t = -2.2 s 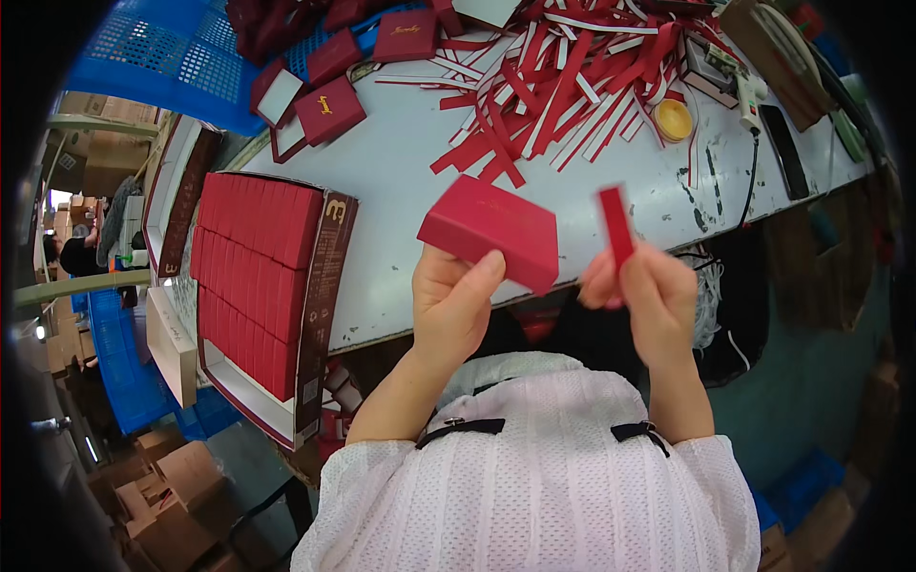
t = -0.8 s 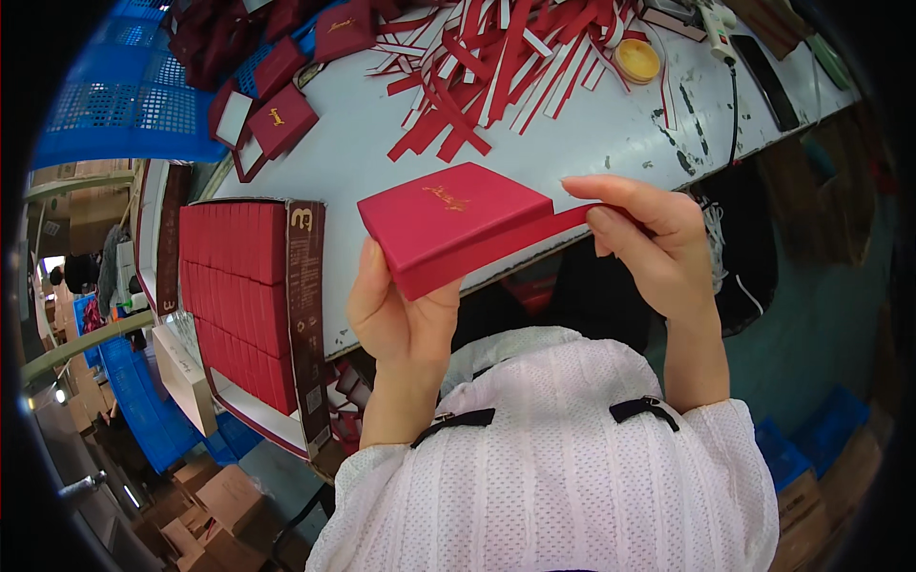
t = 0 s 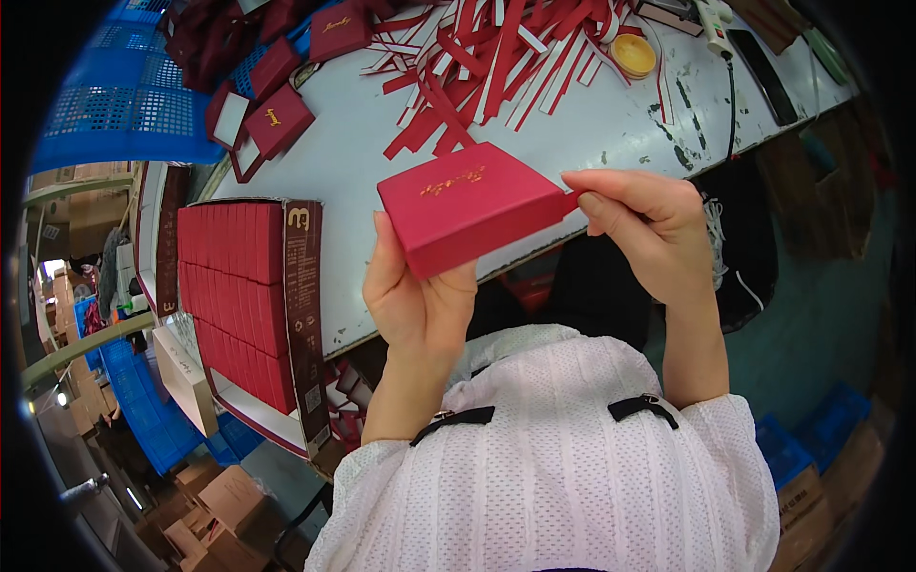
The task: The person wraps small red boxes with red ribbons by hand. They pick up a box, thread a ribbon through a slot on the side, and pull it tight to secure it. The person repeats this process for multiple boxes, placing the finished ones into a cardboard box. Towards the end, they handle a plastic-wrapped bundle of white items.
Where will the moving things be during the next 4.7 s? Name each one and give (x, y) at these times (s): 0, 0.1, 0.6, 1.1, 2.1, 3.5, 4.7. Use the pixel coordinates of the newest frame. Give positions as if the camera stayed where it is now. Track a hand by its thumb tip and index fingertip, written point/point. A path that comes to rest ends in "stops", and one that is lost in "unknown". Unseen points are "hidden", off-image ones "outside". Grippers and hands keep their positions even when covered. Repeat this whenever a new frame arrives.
red box lid with gold lettering: (471, 206) (481, 211) (473, 197) (465, 203) (492, 238) (203, 332) hidden
red ribbon strip: (551, 212) (545, 225) (534, 213) (542, 211) (528, 246) hidden hidden
red ribbon strip: hidden hidden hidden hidden hidden (477, 125) (466, 226)
left hand: (369, 217)/(400, 192) (370, 223)/(405, 196) (379, 204)/(417, 183) (371, 220)/(406, 195) (462, 221)/(493, 203) (189, 349)/(194, 340) (467, 235)/(488, 237)
right hand: (591, 201)/(573, 178) (585, 203)/(564, 179) (600, 200)/(590, 175) (606, 188)/(602, 144) (542, 274)/(517, 249) (515, 167)/(530, 167) (502, 241)/(490, 221)

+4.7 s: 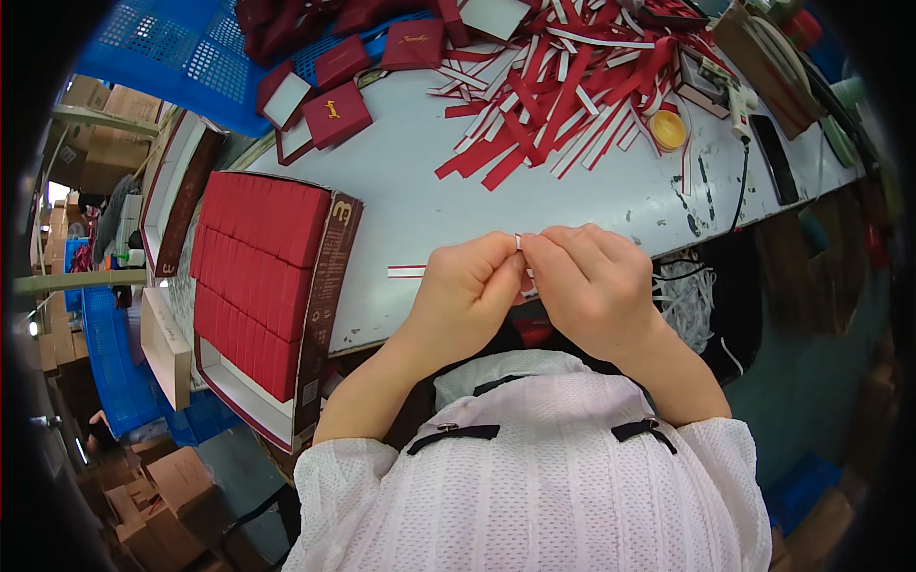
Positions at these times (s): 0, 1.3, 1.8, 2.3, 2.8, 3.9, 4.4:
red box lid with gold lettering: (336, 114) (336, 114) (369, 104) (524, 258) (511, 229) (517, 229) (512, 222)
red ribbon strip: (520, 250) (681, 350) (768, 300) (628, 215) (585, 273) (569, 282) (594, 258)
left hand: (519, 259)/(535, 263) (453, 145)/(436, 99) (366, 114)/(343, 102) (484, 195)/(525, 188) (475, 221)/(503, 197) (523, 239)/(520, 209) (434, 225)/(466, 205)
right hand: (546, 269)/(544, 249) (777, 336)/(738, 334) (750, 307)/(726, 326) (584, 251)/(604, 228) (590, 291)/(595, 299) (593, 307)/(601, 319) (635, 257)/(624, 227)

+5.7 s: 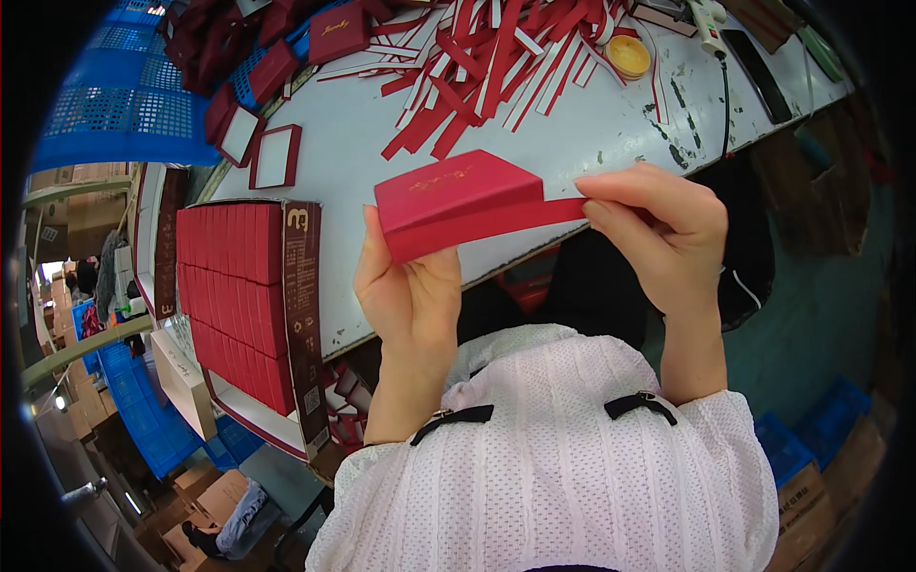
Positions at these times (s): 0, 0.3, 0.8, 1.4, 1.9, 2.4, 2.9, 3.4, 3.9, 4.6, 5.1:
red box lid with gold lettering: (458, 202) (480, 215) (469, 195) (459, 195) (475, 209) (510, 225) (501, 242) (481, 295) (167, 389) (265, 391) (292, 374)
red ribbon strip: (537, 214) (535, 234) (516, 222) (525, 225) (539, 214) (553, 228) (544, 242) hidden hidden hidden hidden
red ribbon strip: hidden hidden hidden hidden hidden hidden hidden hidden (460, 132) (419, 149) (402, 196)
left hand: (357, 217)/(384, 196) (371, 222)/(404, 201) (381, 204)/(419, 184) (379, 217)/(407, 198) (386, 223)/(416, 202) (468, 206)/(518, 189) (441, 215)/(494, 195) (488, 303)/(468, 275) (170, 431)/(162, 408) (249, 427)/(253, 421) (268, 383)/(242, 386)
right hand: (591, 207)/(588, 186) (578, 209)/(574, 188) (579, 211)/(575, 189) (581, 205)/(571, 170) (576, 201)/(577, 154) (568, 228)/(576, 185) (537, 266)/(519, 246) (496, 172)/(487, 168) (466, 112)/(455, 105) (426, 135)/(415, 130) (436, 208)/(427, 200)

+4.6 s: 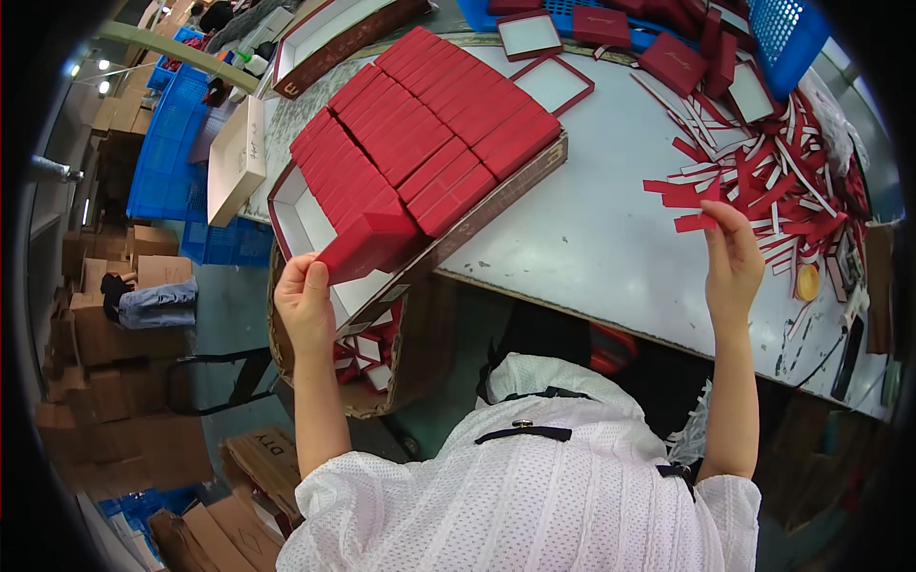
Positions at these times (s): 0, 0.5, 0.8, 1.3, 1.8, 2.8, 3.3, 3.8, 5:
red box lid with gold lettering: (366, 246) (397, 253) hidden hidden hidden hidden hidden hidden hidden
red box lid with gold lettering: (551, 86) (551, 86) (551, 86) (551, 86) (551, 86) (551, 86) (679, 110) (741, 303) (728, 297)
red ribbon strip: (698, 222) (679, 243) (640, 329) (692, 307) (696, 340) (797, 422) (744, 391) (798, 328) (723, 356)
white backing strip: hidden hidden hidden (686, 309) (729, 362) hidden hidden hidden hidden
left hand: (316, 263)/(323, 261) (373, 242)/(330, 218) (374, 219)/(329, 190) (676, 314)/(684, 326) (676, 340)/(687, 339) (680, 149)/(676, 133) (653, 76)/(668, 91) (693, 269)/(716, 262) (721, 309)/(726, 279)
right hand: (711, 220)/(709, 210) (694, 276)/(691, 263) (662, 304)/(665, 296) (701, 328)/(720, 317) (750, 370)/(751, 371) (799, 428)/(787, 417) (732, 405)/(715, 414) (776, 329)/(773, 335) (726, 376)/(719, 386)

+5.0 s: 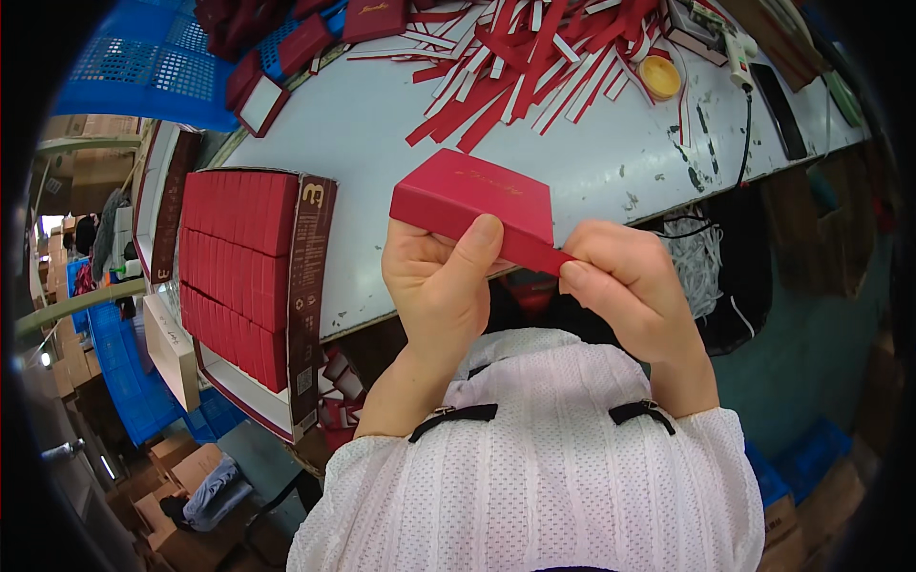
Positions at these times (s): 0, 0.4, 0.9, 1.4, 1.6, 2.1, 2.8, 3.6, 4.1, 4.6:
red box lid with gold lettering: (472, 204) (481, 210) (467, 185) (502, 196) (503, 200) (495, 196) (504, 191) (526, 238) (490, 225) (499, 254)
red ribbon strip: (541, 257) (567, 226) (551, 227) (558, 209) (560, 211) (548, 209) (560, 209) (567, 250) hidden hidden
left hand: (481, 221)/(471, 182) (379, 218)/(409, 187) (448, 208)/(470, 169) (395, 192)/(442, 164) (407, 193)/(439, 173) (413, 197)/(453, 171) (409, 191)/(446, 174) (479, 205)/(527, 184) (534, 274)/(474, 175) (502, 290)/(479, 285)
right hand: (569, 272)/(580, 283) (613, 220)/(596, 192) (569, 235)/(555, 209) (598, 200)/(586, 177) (602, 208)/(589, 187) (580, 206)/(571, 181) (608, 192)/(608, 161) (643, 186)/(675, 148) (503, 234)/(509, 259) (491, 70)/(469, 39)

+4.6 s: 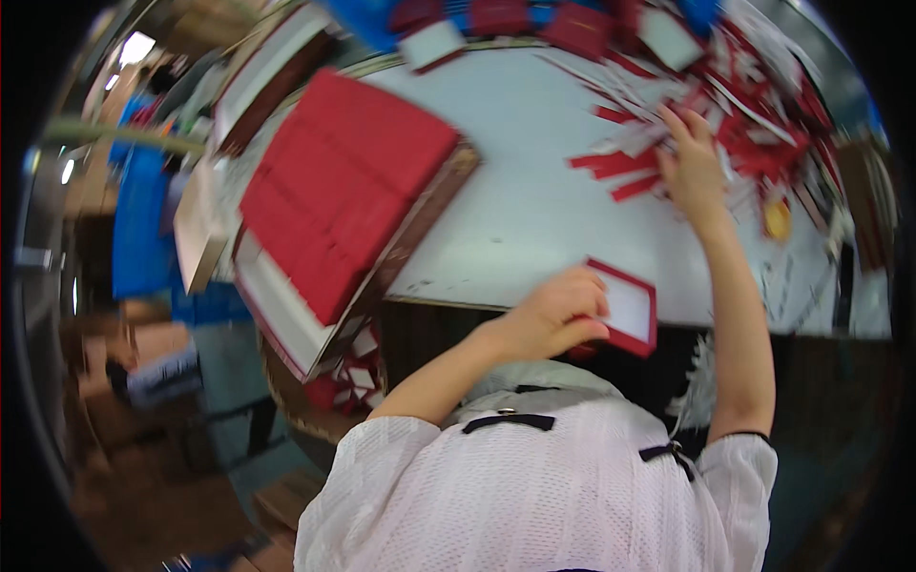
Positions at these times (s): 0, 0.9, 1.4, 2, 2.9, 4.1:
red box lid with gold lettering: (620, 306) (322, 342) (338, 303) (331, 290) (331, 290) hidden
red ribbon strip: hidden (574, 225) (566, 285) (648, 277) (700, 346) (667, 410)
left hand: (602, 336)/(585, 322) (308, 343)/(316, 354) (359, 309)/(336, 299) (594, 347)/(585, 340) (665, 363)/(659, 373) (638, 414)/(674, 417)
right hand: (665, 143)/(666, 110) (597, 243)/(589, 231) (592, 291)/(587, 281) (600, 333)/(604, 311) (693, 372)/(706, 370) (779, 384)/(795, 368)

